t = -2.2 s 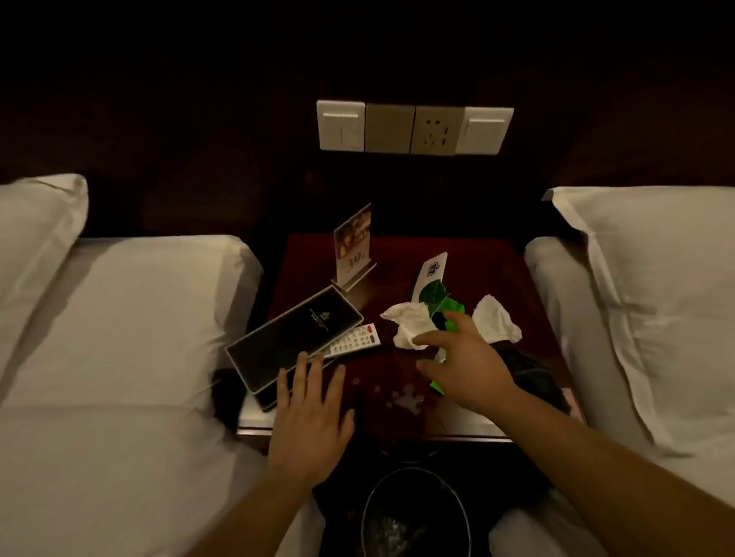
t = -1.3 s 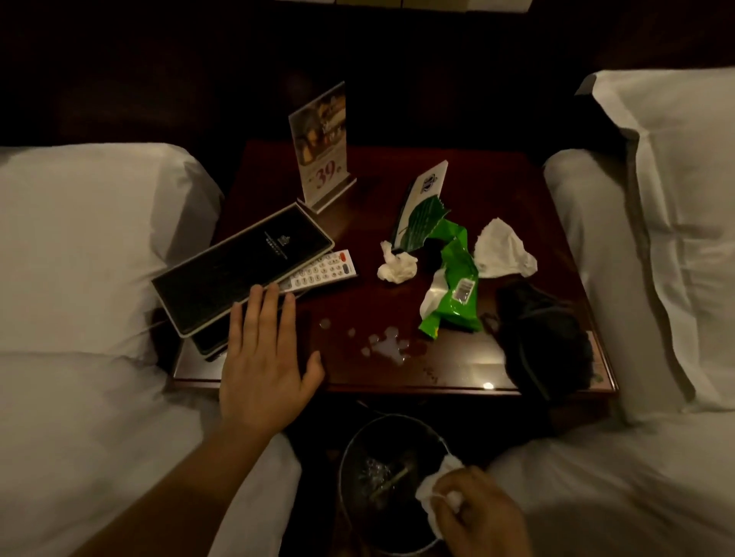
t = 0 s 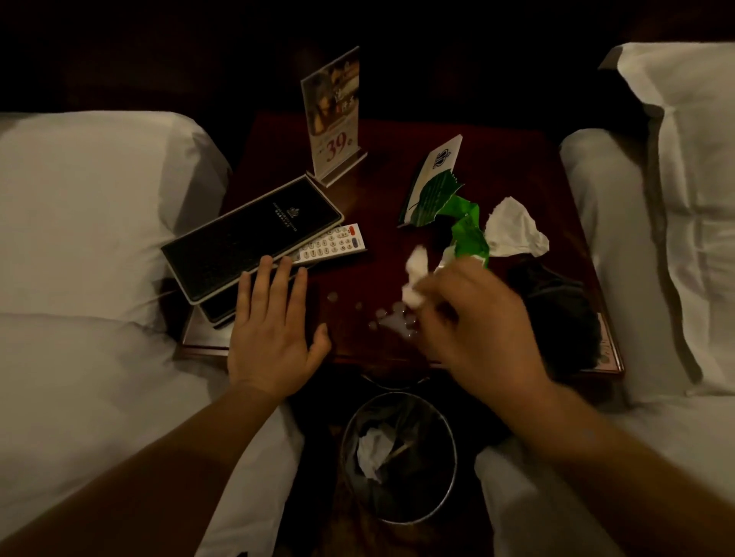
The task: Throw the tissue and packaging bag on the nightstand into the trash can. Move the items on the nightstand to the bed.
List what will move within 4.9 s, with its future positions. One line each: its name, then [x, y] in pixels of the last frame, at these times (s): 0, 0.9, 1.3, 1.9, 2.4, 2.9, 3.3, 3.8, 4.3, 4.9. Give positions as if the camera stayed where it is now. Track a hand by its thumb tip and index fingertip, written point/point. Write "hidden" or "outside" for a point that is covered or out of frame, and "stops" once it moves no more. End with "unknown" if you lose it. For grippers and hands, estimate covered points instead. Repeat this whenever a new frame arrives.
green packaging bag: [466, 233] [463, 256] [501, 253] [401, 443] [384, 458] stops
crumpled white tissue: [513, 230] [513, 230] [513, 230] [513, 230] [513, 230] [502, 228] [468, 269] [386, 464] [375, 430] [375, 430]
right hand: [422, 301]/[417, 293] [460, 256]/[493, 237] [522, 279]/[526, 271] [433, 470]/[430, 452] [455, 443]/[447, 423] [506, 251]/[502, 228] [491, 292]/[487, 283] [408, 467]/[391, 461] [424, 462]/[406, 444] [417, 365]/[407, 352]

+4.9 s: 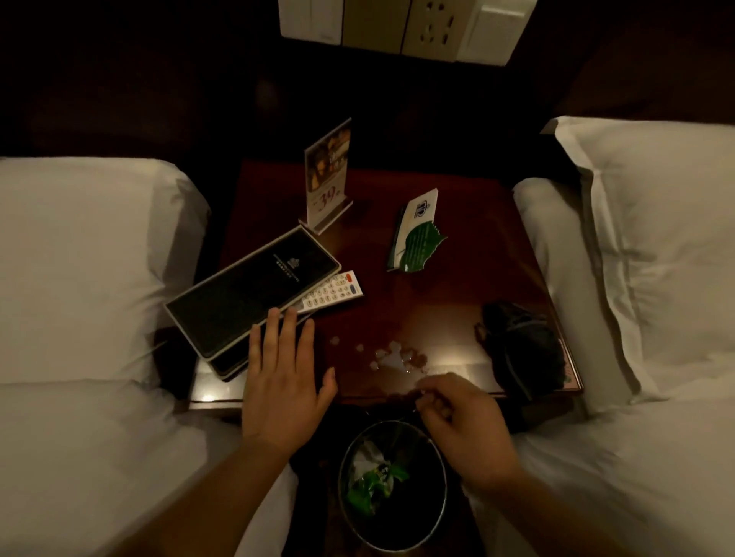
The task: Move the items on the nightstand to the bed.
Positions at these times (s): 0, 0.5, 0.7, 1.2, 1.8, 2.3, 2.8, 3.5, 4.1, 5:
black folder with white remote: [255, 294] [268, 288] [267, 288] [271, 320] [181, 396] outside hidden hidden hidden hidden
white card with green leaf: [416, 233] [412, 220] [411, 221] [420, 239] [354, 258] outside outside outside outside outside
left hand: [327, 369]/[302, 326] [257, 306]/[208, 285] [255, 311]/[216, 289] [266, 328]/[229, 325] [174, 424]/[166, 427] outside unknown
right hand: [422, 401]/[412, 390] [416, 217]/[447, 228] [411, 209]/[444, 225] [423, 244]/[428, 242] [364, 278]/[367, 268] outside outside outside outside [257, 271]/[259, 251]

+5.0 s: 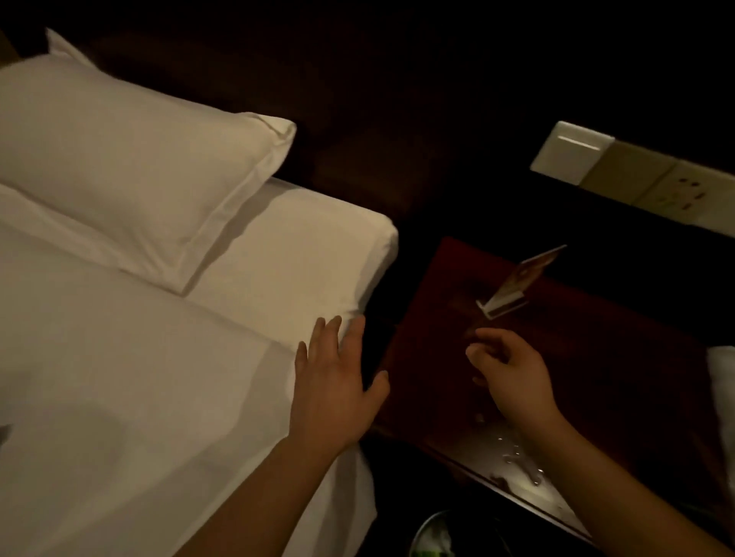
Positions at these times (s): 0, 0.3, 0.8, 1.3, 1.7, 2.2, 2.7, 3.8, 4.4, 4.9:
acrylic sign stand printed with 39: [519, 284] [519, 284] [524, 282] [465, 312] [303, 351] outside outside outside hidden hidden
left hand: [383, 369]/[358, 318] [439, 377]/[418, 333] [449, 386]/[423, 344] [440, 347]/[395, 304] [293, 371]/[304, 363] outside outside outside [306, 405]/[287, 351] [436, 390]/[417, 343]
right hand: [472, 347]/[474, 331] [535, 333]/[545, 319] [536, 283]/[546, 253] [488, 304]/[482, 293] [356, 334]/[351, 321] [68, 485]/[62, 452] [45, 510]/[46, 479] [50, 499]/[75, 430] [362, 371]/[381, 322] [508, 380]/[521, 341]

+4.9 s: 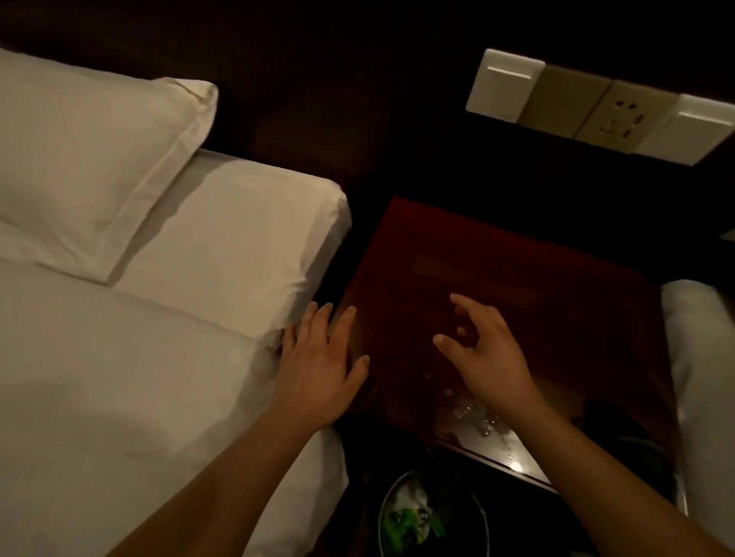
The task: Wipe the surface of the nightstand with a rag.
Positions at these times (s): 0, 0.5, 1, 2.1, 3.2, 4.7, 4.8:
dark rag: [626, 442] [624, 422] [575, 428] [579, 386] [559, 382] [523, 368] [482, 388]
left hand: [364, 352]/[348, 306] [405, 355]/[396, 328] [404, 362]/[394, 334] [403, 363]/[394, 334] [401, 362]/[393, 331] [396, 357]/[394, 329] [389, 352]/[388, 327]
right hand: [440, 334]/[453, 293] [591, 415]/[601, 381] [545, 454]/[560, 412] [568, 369]/[569, 360] [580, 357]/[588, 366] [503, 376]/[524, 366] [452, 410]/[470, 391]

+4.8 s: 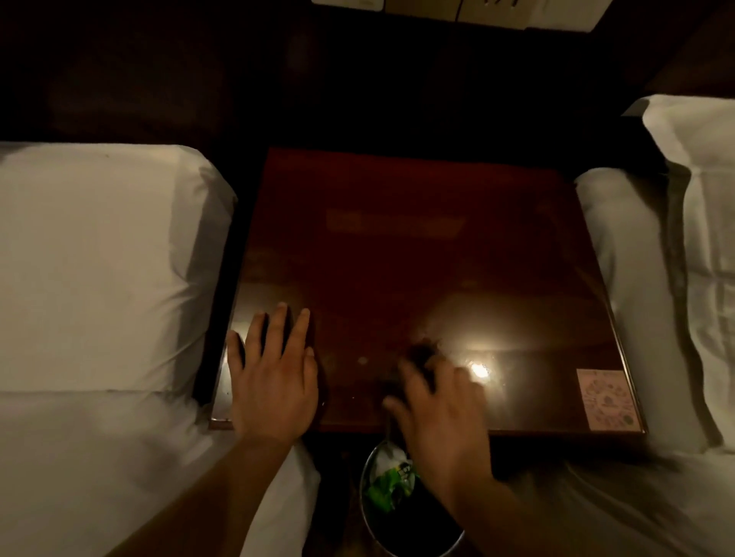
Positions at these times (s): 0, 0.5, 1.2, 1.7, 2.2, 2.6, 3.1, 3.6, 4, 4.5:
dark rag: [418, 370] [401, 349] [400, 285] [384, 327] [248, 342] [497, 366] [379, 345] [460, 295] [285, 355] [166, 407]
left hand: [307, 350]/[301, 317] [305, 352]/[296, 318] [295, 359]/[293, 323] [295, 359]/[295, 324] [236, 344]/[230, 308] [248, 371]/[245, 332] [269, 377]/[265, 347] [285, 385]/[265, 350] [239, 393]/[233, 345] [76, 494]/[18, 426]
right hand: [395, 393]/[411, 361] [389, 366]/[402, 335] [391, 282]/[407, 272] [359, 395]/[357, 349] [251, 396]/[232, 370] [504, 382]/[515, 348] [387, 394]/[372, 357] [453, 323]/[450, 294] [299, 361]/[276, 336] [189, 403]/[157, 371]

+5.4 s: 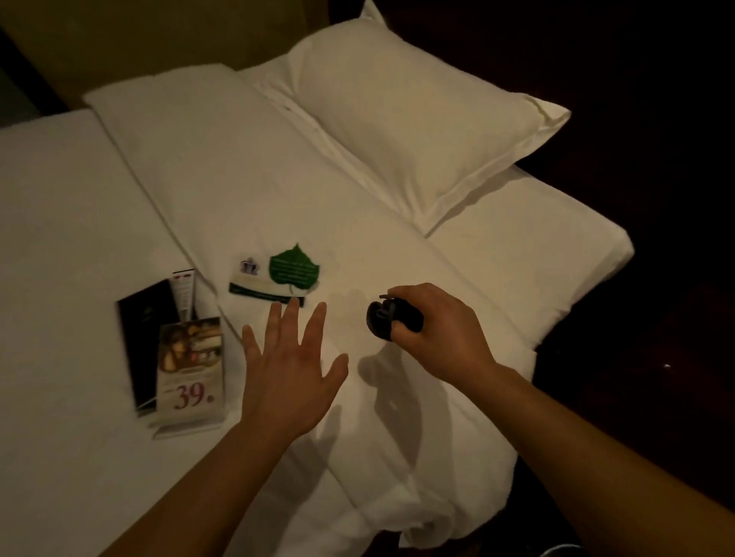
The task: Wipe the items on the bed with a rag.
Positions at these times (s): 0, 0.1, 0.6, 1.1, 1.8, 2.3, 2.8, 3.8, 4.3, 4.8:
acrylic sign stand printed with 39: [191, 376] [191, 376] [191, 376] [200, 378] [191, 370] [188, 383] [183, 370] [176, 352] [175, 384] [161, 392]
dark rag: [392, 317] [357, 317] [234, 326] [221, 334] [186, 336] [189, 330] [227, 372] [159, 391] [169, 344] [166, 402]
left hand: [344, 351]/[317, 301] [308, 355]/[283, 306] [179, 382]/[157, 350] [182, 373]/[156, 373] [166, 356]/[181, 344] [144, 353]/[175, 344] [132, 349]/[160, 351] [150, 335]/[202, 329] [132, 345]/[189, 343] [143, 355]/[187, 373]
right hand: [394, 322]/[389, 291] [358, 322]/[355, 291] [229, 330]/[231, 300] [222, 336]/[218, 309] [179, 348]/[176, 320] [184, 337]/[187, 311] [218, 380]/[211, 365] [155, 401]/[138, 378] [158, 347]/[163, 322] [156, 407]/[149, 379]

